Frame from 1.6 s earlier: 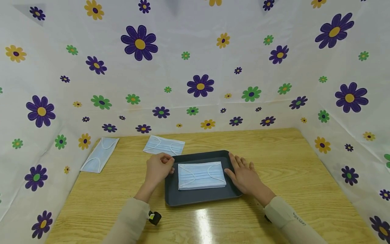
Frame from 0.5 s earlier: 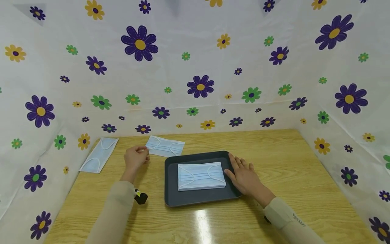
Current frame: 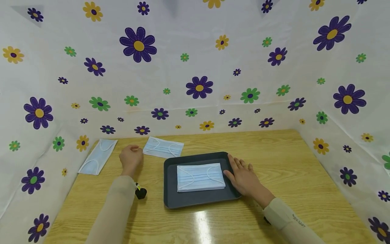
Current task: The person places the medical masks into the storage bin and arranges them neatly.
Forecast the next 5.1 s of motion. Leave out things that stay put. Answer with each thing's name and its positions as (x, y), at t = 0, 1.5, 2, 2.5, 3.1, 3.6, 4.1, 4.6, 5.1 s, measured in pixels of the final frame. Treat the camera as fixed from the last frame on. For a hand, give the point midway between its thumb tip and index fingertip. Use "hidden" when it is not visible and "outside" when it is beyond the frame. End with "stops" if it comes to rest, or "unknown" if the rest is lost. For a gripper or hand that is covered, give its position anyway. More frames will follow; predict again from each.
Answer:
left hand: (142, 147) (145, 149) stops

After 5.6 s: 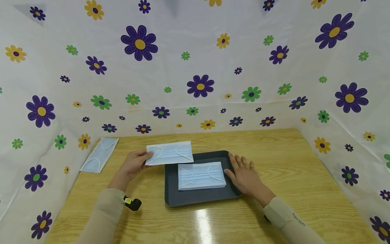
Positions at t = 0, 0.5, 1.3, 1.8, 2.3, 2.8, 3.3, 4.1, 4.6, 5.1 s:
light blue medical mask: (169, 153) (179, 159) (190, 165) (198, 167) (201, 169) (201, 172) stops
left hand: (156, 151) (166, 155) (176, 158) (183, 160) (187, 162) (186, 165) (184, 166) (182, 168) (180, 166) (162, 155)

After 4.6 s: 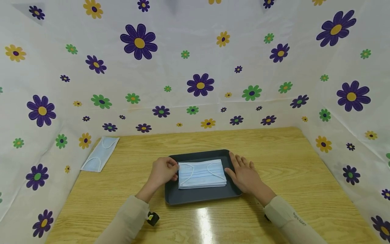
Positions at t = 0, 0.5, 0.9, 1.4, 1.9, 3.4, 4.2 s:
light blue medical mask: (101, 154) (101, 154) (101, 154) (101, 154) (101, 153) (103, 159) (109, 163)
left hand: (180, 165) (162, 154) (132, 155) (110, 162) (102, 165) (98, 171) (101, 166)

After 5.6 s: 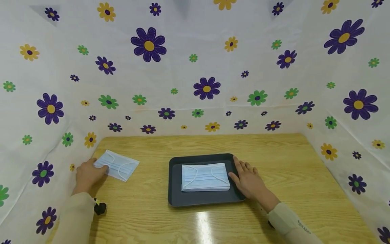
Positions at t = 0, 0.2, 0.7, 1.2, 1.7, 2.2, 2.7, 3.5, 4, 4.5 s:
light blue medical mask: (117, 165) (122, 163) (126, 162) (128, 164) (127, 165) (127, 164) (126, 167) (126, 166) (131, 162) (136, 161)
left hand: (105, 163) (106, 162) (106, 165) (109, 166) (111, 166) (112, 163) (111, 162) (114, 159) (120, 156) (125, 153)

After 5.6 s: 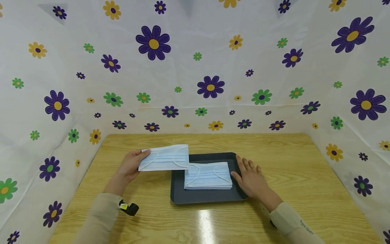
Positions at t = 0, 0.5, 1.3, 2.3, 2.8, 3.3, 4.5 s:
light blue medical mask: (165, 158) (177, 162) (192, 166) (204, 170) (206, 172) stops
left hand: (153, 149) (166, 152) (180, 155) (192, 159) stops

